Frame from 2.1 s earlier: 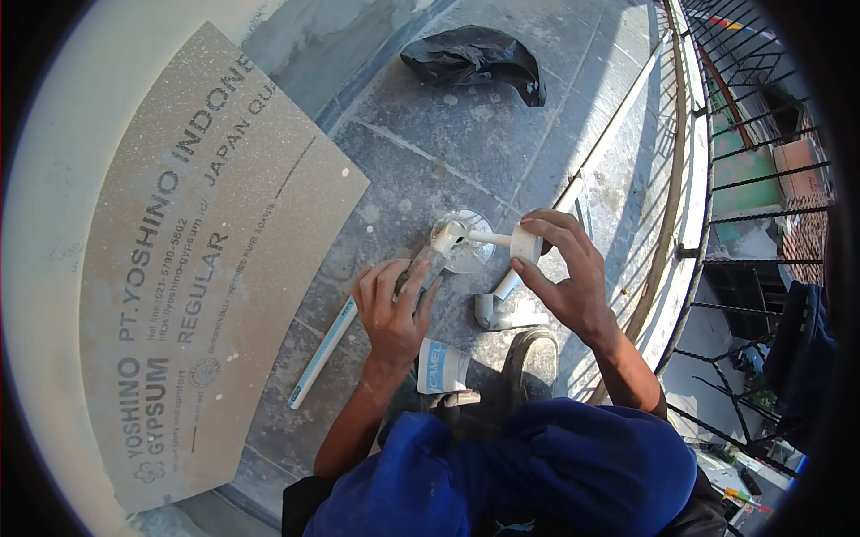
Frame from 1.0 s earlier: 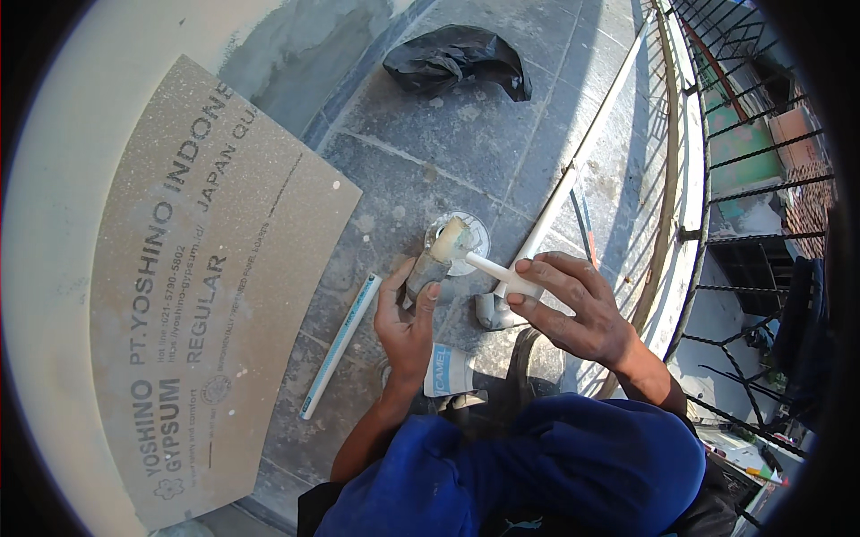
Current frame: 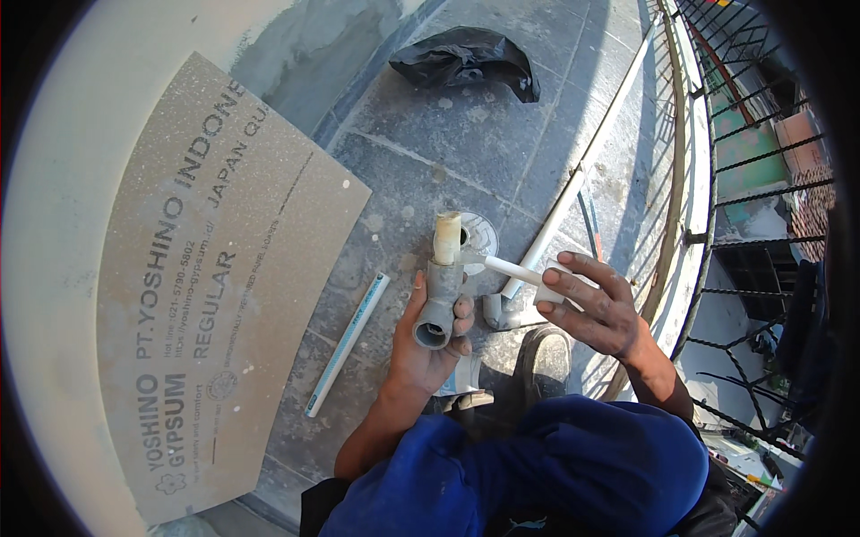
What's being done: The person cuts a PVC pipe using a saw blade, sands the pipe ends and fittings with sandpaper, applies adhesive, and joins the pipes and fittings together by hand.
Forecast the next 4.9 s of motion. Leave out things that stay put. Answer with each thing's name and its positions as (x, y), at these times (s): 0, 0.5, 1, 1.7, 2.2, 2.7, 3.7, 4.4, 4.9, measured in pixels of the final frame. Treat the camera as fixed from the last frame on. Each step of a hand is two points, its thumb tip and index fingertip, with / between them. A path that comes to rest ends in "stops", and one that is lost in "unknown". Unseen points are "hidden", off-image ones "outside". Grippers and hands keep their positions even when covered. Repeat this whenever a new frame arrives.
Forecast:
grey PVC elbow fitting with cream stub: (441, 290) (441, 300) (437, 291) (434, 292) (430, 295) (434, 293) (426, 280) (374, 290) (366, 322)
white glue cap with applicator brush: (540, 281) (550, 269) (526, 273) (513, 263) (501, 269) (506, 269) (516, 265) (519, 245) (452, 240)
left hand: (407, 276)/(461, 273) (419, 285)/(470, 285) (410, 278)/(458, 274) (405, 284)/(445, 280) (409, 287)/(451, 278) (404, 284)/(433, 279) (432, 304)/(419, 288) (376, 305)/(356, 291) (361, 333)/(365, 322)
right hand: (544, 311)/(540, 305) (552, 301)/(549, 291) (537, 312)/(529, 300) (521, 295)/(515, 282) (507, 302)/(502, 282) (513, 301)/(507, 283) (520, 298)/(515, 268) (521, 271)/(519, 239) (475, 246)/(447, 231)

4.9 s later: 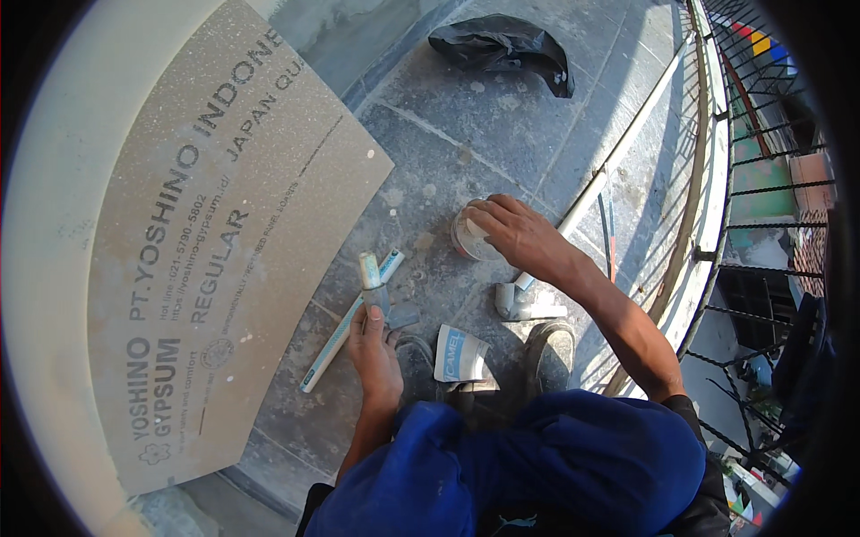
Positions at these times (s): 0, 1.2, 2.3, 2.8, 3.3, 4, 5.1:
grey PVC elbow fitting with cream stub: (376, 298) (483, 251) (494, 278) (506, 306) (543, 341) (553, 378) (553, 394)
short white PVC pipe with blue label: (345, 325) (345, 325) (380, 339) (384, 371) (367, 413) (388, 435) (395, 441)
left hand: (371, 309)/(373, 299) (397, 295)/(374, 277) (354, 342)/(364, 324) (366, 372)/(367, 351) (388, 431)/(358, 403) (425, 457)/(381, 424) (454, 463)/(405, 431)
right hand: (498, 232)/(472, 214) (498, 280)/(500, 244) (517, 288)/(495, 259) (527, 312)/(503, 280) (559, 344)/(526, 321) (556, 391)/(544, 359) (552, 410)/(556, 376)

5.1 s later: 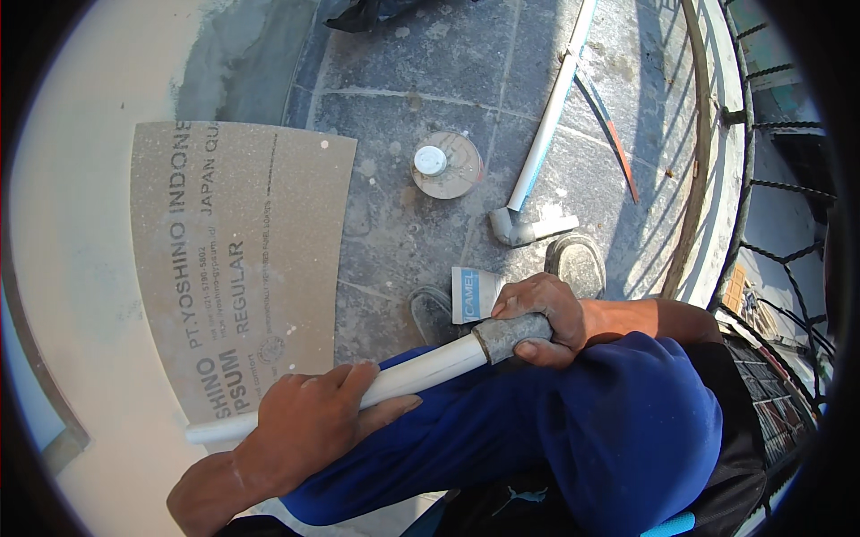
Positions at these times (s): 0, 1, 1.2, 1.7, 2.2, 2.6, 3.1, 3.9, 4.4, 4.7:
grey PVC elbow fitting with cream stub: (512, 334) (428, 239) (422, 245) (405, 253) (392, 241) (357, 227) (360, 235) (332, 254) (310, 267) (316, 272)
white glue cap with applicator brush: (430, 160) (430, 160) (430, 160) (430, 160) (430, 160) (430, 160) (430, 160) (458, 150) (483, 154) (476, 154)
short white PVC pipe with blue label: (352, 393) (242, 277) (236, 240) (311, 325) (328, 301) (333, 297) (333, 306) (323, 323) (302, 333) (306, 342)
left hand: (409, 412)/(361, 383) (170, 438)/(125, 414) (148, 377)/(153, 289) (284, 373)/(309, 374) (306, 356)/(328, 362) (322, 358)/(324, 354) (305, 364)/(320, 359) (333, 349)/(334, 349) (315, 429)/(291, 352) (278, 448)/(292, 363)
right hand: (518, 351)/(508, 313) (426, 270)/(417, 220) (418, 271)/(409, 231) (434, 270)/(426, 246) (442, 273)/(433, 250) (454, 268)/(443, 245) (524, 203)/(522, 193) (459, 169)/(465, 129) (483, 173)/(493, 135) (490, 176)/(482, 136)

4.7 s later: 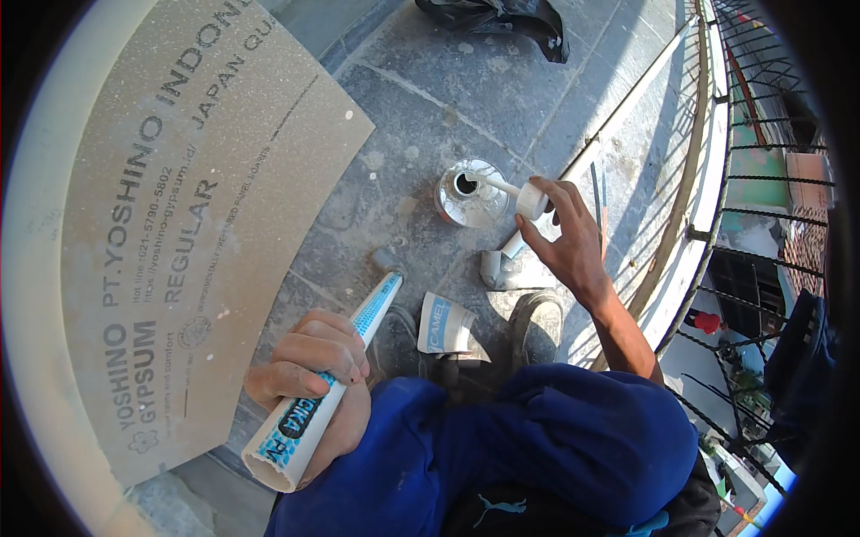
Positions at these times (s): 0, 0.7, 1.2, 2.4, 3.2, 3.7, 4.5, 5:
grey PVC elbow fitting with cream stub: (387, 262) (385, 258) (384, 261) (378, 260) (428, 244) (491, 242) (478, 277) (480, 274)
white glue cap with applicator brush: (524, 197) (535, 210) (535, 208) (433, 273) (454, 279) (453, 282) (430, 287) (455, 310)
short white PVC pipe with blue label: (343, 353) (340, 349) (342, 354) (328, 361) (378, 336) (417, 316) (382, 292) (367, 306)
left hand: (275, 499)/(325, 383) (276, 499)/(324, 384) (280, 501)/(328, 390) (342, 431)/(311, 419) (355, 465)/(346, 346) (430, 377)/(367, 299) (327, 347)/(303, 233) (303, 353)/(240, 256)
right hand: (522, 220)/(533, 183) (530, 230)/(546, 199) (533, 216)/(544, 209) (449, 294)/(432, 266) (465, 299)/(456, 275) (460, 302)/(455, 283) (451, 305)/(428, 288) (474, 327)/(455, 317)

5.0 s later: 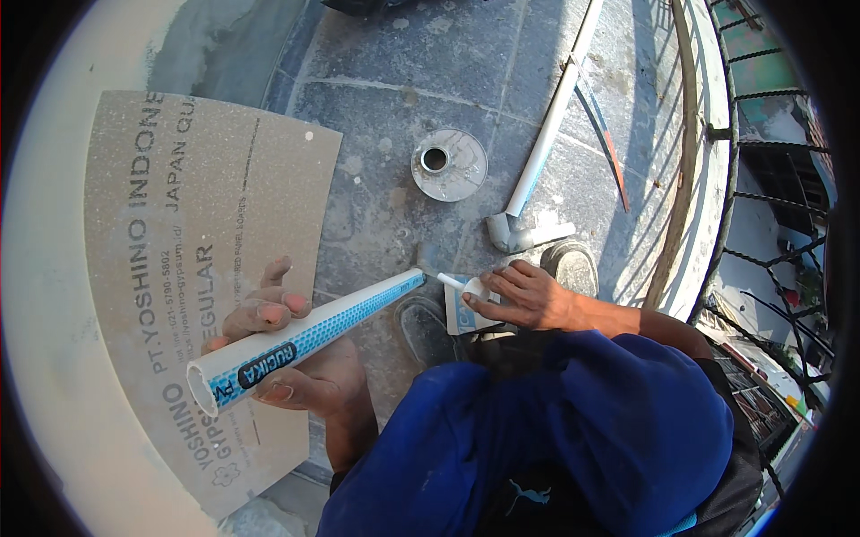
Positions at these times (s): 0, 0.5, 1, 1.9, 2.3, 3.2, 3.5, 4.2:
grey PVC elbow fitting with cream stub: (426, 266) (429, 251) (422, 249) (420, 251) (415, 251) (417, 257) (412, 257) (346, 265)
white glue cap with applicator brush: (468, 289) (444, 272) (454, 265) (469, 274) (463, 311) (459, 278) (492, 237) (435, 156)
short white PVC pipe with blue label: (316, 330) (329, 337) (319, 333) (326, 345) (327, 346) (326, 350) (311, 341) (277, 350)
left hand: (270, 382)/(201, 323) (271, 434)/(217, 350) (244, 395)/(201, 357) (259, 404)/(212, 374) (264, 418)/(215, 382) (258, 424)/(216, 385) (237, 418)/(208, 370) (249, 439)/(206, 368)
right hand: (496, 300)/(469, 296) (472, 280)/(441, 280) (481, 279)/(456, 270) (484, 296)/(470, 268) (481, 322)/(465, 314) (476, 293)/(468, 268) (497, 262)/(502, 218) (451, 174)/(432, 141)

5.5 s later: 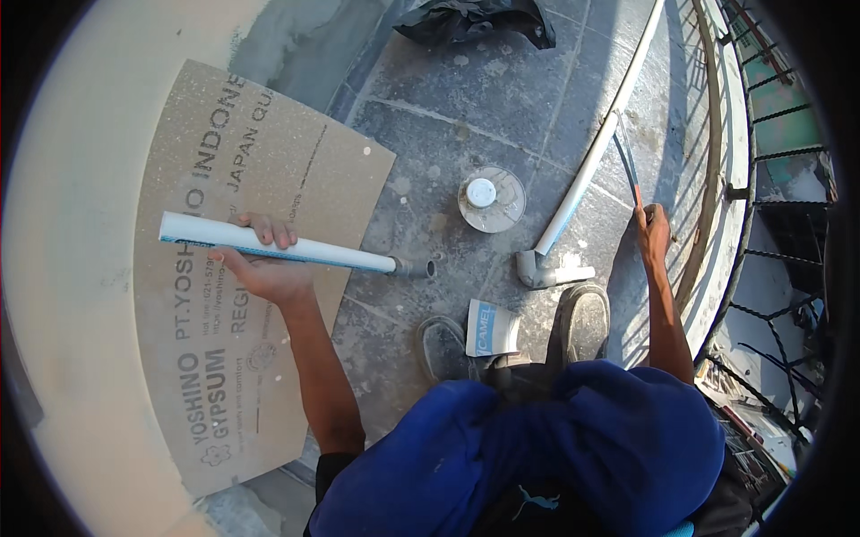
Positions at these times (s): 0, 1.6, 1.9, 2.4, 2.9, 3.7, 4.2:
short white PVC pipe with blue label: (285, 247) (372, 270) (379, 265) (364, 291) (371, 295) (371, 295) (375, 279)
blue and orange hacksaw blade: (636, 192) (626, 169) (616, 161) (625, 78) hidden hidden hidden
left hand: (205, 257)/(247, 222) (384, 246)/(378, 257) (389, 253)/(379, 251) (366, 278)/(349, 270) (341, 327)/(347, 305) (323, 359)/(313, 345) (370, 289)/(353, 264)
right hand: (638, 205)/(646, 210) (632, 208)/(624, 216) (624, 195)/(616, 204) (668, 151)/(661, 164) unknown

